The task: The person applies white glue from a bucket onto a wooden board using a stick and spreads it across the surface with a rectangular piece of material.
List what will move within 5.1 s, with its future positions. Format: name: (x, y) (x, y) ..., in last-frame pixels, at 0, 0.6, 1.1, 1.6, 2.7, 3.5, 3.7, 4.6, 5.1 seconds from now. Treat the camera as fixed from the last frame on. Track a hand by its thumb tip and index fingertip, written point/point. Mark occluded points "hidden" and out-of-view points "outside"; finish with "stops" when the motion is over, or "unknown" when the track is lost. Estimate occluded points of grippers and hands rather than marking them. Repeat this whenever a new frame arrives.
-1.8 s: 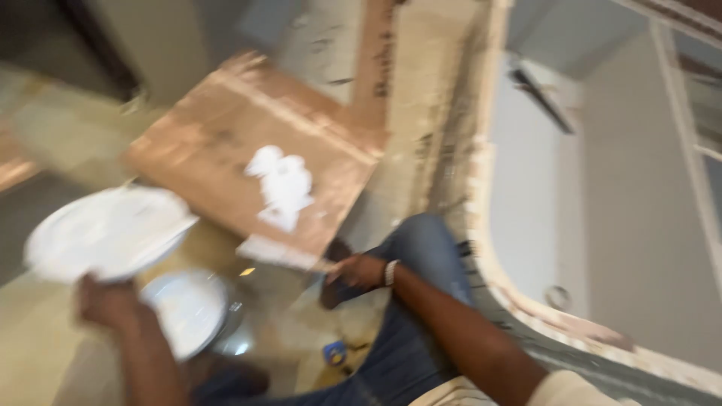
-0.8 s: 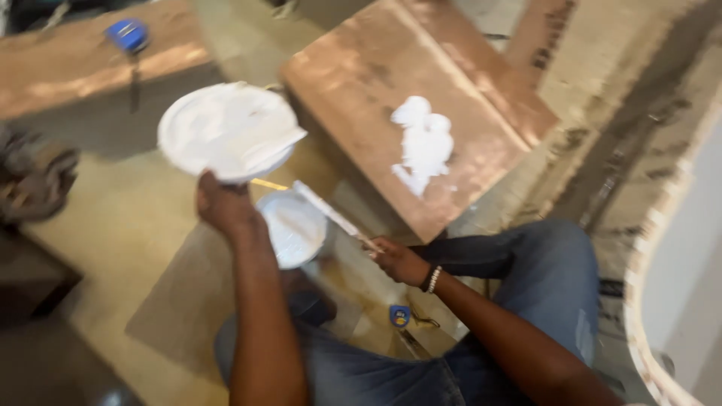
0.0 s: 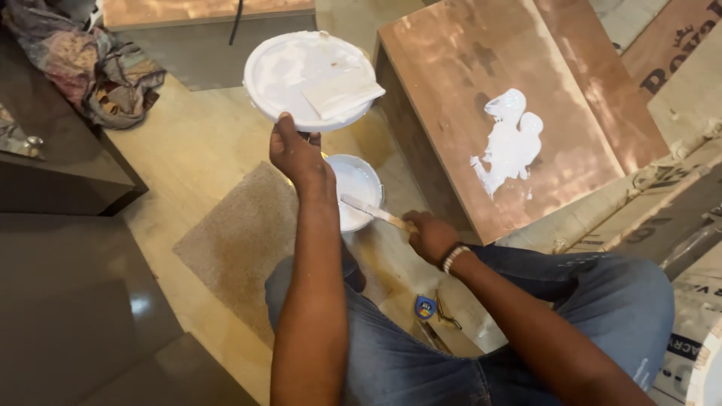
white round bucket lid: (310, 80) (299, 85) (288, 87) (289, 86) (300, 90) (369, 92) (364, 92) (323, 80) (310, 77)
wooden glue stick: (384, 215) (370, 222) (385, 204) (373, 208) (539, 167) (529, 212) (522, 211) (396, 212) (355, 211)
left hand: (282, 115)/(292, 111) (275, 119)/(286, 113) (267, 119)/(280, 117) (265, 118)/(278, 116) (274, 125)/(282, 118) (330, 121)/(337, 116) (327, 120)/(332, 115) (292, 118)/(299, 112) (283, 113)/(293, 109)
right hand: (415, 233)/(407, 217) (384, 235)/(388, 226) (413, 229)/(403, 225) (404, 233)/(394, 233) (544, 215)/(530, 200) (534, 240)/(527, 228) (528, 242)/(521, 231) (419, 240)/(421, 224) (370, 216)/(370, 214)

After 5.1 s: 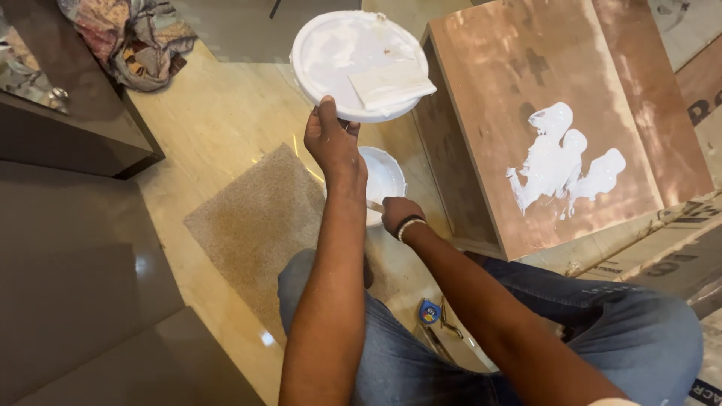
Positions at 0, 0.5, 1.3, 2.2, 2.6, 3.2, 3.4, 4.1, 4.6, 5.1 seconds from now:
white round bucket lid: (360, 65) (355, 69) (347, 71) (349, 71) (391, 77) (455, 105) (432, 90) (344, 73) (364, 77) (464, 134)
wooden glue stick: (375, 206) (400, 205) (401, 209) (427, 201) (554, 218) (524, 234) (501, 262) (383, 195) (400, 210) (400, 210)
white rectangular spreader: (390, 85) (390, 85) (390, 85) (390, 85) (390, 85) (390, 85) (390, 85) (390, 85) (390, 85) (450, 162)
left hand: (326, 99)/(336, 97) (324, 99)/(333, 95) (316, 100)/(325, 99) (315, 103)/(327, 101) (350, 102)/(358, 101) (403, 118)/(409, 115) (380, 112)/(388, 108) (308, 106)/(319, 104) (326, 109)/(336, 106) (416, 124)/(423, 123)
right hand: (389, 214)/(389, 212) (422, 237)/(419, 225) (430, 231)/(416, 233) (454, 234)/(440, 241) (548, 262)/(563, 241) (531, 272)/(522, 258) (506, 298)/(491, 285) (409, 217)/(402, 200) (442, 182)/(442, 172) (487, 179)/(492, 171)

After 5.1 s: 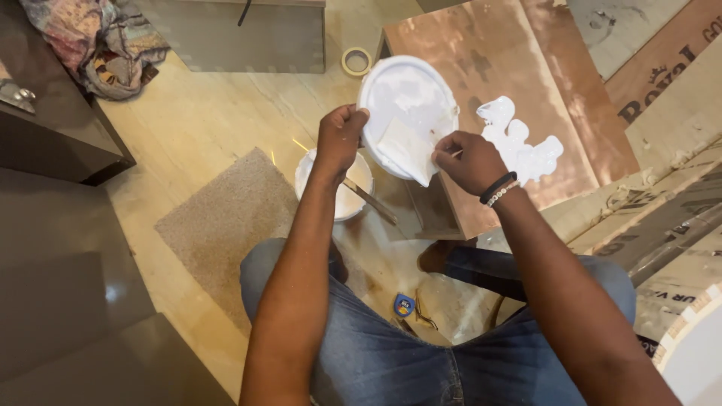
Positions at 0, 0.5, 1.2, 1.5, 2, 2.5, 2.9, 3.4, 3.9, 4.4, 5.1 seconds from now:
white round bucket lid: (407, 116) (390, 117) (323, 182) (320, 184) (323, 177) (335, 181) stops
white rectangular spreader: (407, 150) (436, 139) (536, 134) (537, 137) (536, 157) (620, 150) (607, 144) (585, 163) (487, 187) (483, 167) (449, 143)
large wooden board-topped box: (508, 104) (508, 104) (508, 104) (508, 104) (508, 104) (496, 107) (492, 115) (485, 107) (492, 104) stops
left hand: (366, 111)/(373, 111) (357, 123)/(362, 125) (287, 192)/(291, 195) (291, 203)/(288, 211) (303, 166)/(277, 166) (479, 217)/(444, 191) (469, 225)/(458, 227) (443, 215)/(426, 221) (445, 129)/(433, 125) (452, 122)/(444, 122) (444, 120)/(440, 119)
right hand: (436, 159)/(442, 153) (465, 162)/(475, 157) (545, 158)/(549, 154) (544, 160)/(547, 154) (559, 168)/(548, 160) (638, 159)/(625, 166) (626, 145)/(622, 159) (612, 162)/(611, 165) (519, 177)/(515, 171) (499, 182)/(492, 167) (483, 136)/(479, 127)

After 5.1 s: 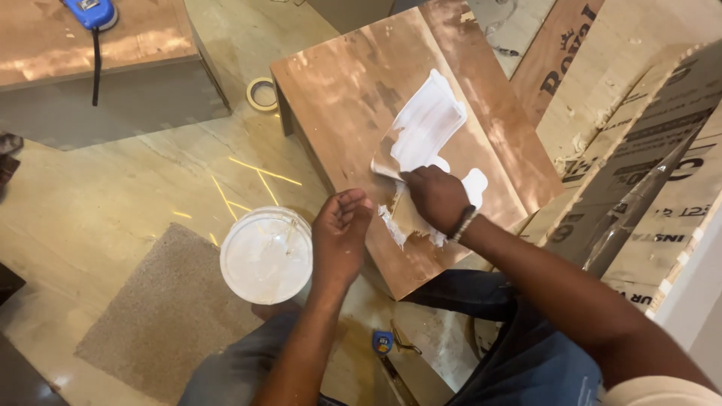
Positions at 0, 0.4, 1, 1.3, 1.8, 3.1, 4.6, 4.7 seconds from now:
white rectangular spreader: (388, 171) (409, 94) (355, 111) (436, 89) (388, 156) (373, 138) (385, 109) (403, 98)
left hand: (367, 205)/(363, 197) (368, 203)/(365, 194) (355, 192)/(354, 185) (347, 194)/(347, 184) (335, 183)/(336, 176) (312, 182)/(317, 175) (250, 181)/(259, 174) (253, 180)/(260, 172)
right hand: (418, 181)/(413, 170) (412, 116)/(416, 117) (369, 142)/(370, 135) (427, 115)/(431, 100) (390, 169)/(391, 165) (385, 148)/(387, 143) (398, 110)/(399, 105) (414, 103)/(412, 94)

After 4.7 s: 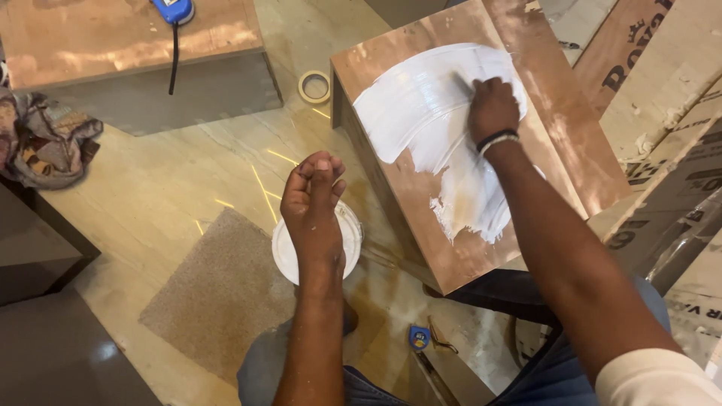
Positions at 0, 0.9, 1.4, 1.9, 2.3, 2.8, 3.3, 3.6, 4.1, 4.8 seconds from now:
white rectangular spreader: (464, 87) (401, 245) (424, 284) (434, 328) (432, 274) (478, 245) (511, 209) (504, 280) (511, 283) (555, 217)
large wooden board-topped box: (478, 135) (478, 135) (478, 135) (478, 135) (478, 135) (478, 135) (475, 143) (472, 142) (468, 142) (485, 155)
left hand: (323, 162)/(327, 155) (346, 160)/(349, 153) (363, 183)/(360, 176) (369, 201)/(364, 196) (377, 205)/(369, 200) (387, 205)/(375, 206) (399, 204)/(405, 207) (391, 196)/(397, 199) (402, 191)/(402, 197) (412, 201)/(406, 198)
right hand: (475, 92)/(473, 83) (424, 265)/(413, 243) (436, 320)/(436, 281) (458, 340)/(446, 316) (455, 297)/(441, 272) (501, 267)/(490, 245) (530, 230)/(518, 212) (532, 290)/(517, 273) (541, 299)/(524, 279) (592, 217)/(574, 207)

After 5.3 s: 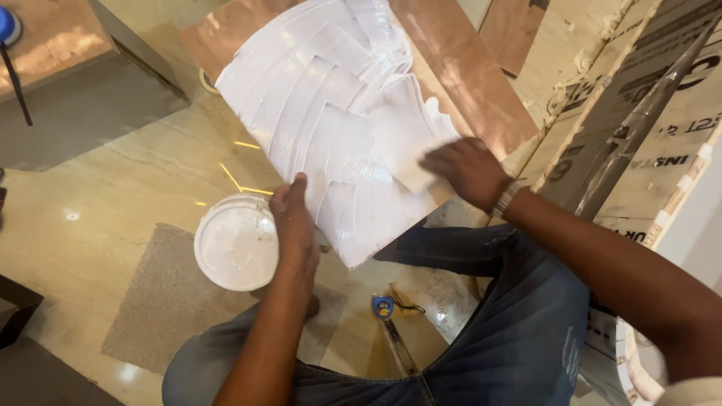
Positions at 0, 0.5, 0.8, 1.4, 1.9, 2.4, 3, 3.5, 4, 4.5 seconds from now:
white rectangular spreader: (417, 170) (389, 88) (486, 175) (496, 187) (445, 204) (456, 74) (178, 12) (190, 23) (204, 34) (347, 33)
left hand: (299, 181)/(290, 187) (299, 185)/(280, 194) (302, 183)/(284, 193) (299, 184)/(286, 193) (296, 179)/(284, 188) (258, 179)/(242, 178) (153, 191)/(161, 186) (121, 198)/(145, 187) (120, 198)/(137, 191) (137, 195)/(153, 188)
right hand: (445, 168)/(424, 162) (417, 81)/(398, 83) (513, 161)/(488, 158) (530, 186)/(503, 177) (478, 215)/(457, 196) (453, 97)/(460, 97) (198, 50)/(203, 47) (375, 80)/(383, 81) (226, 60)/(229, 48) (354, 59)/(359, 57)

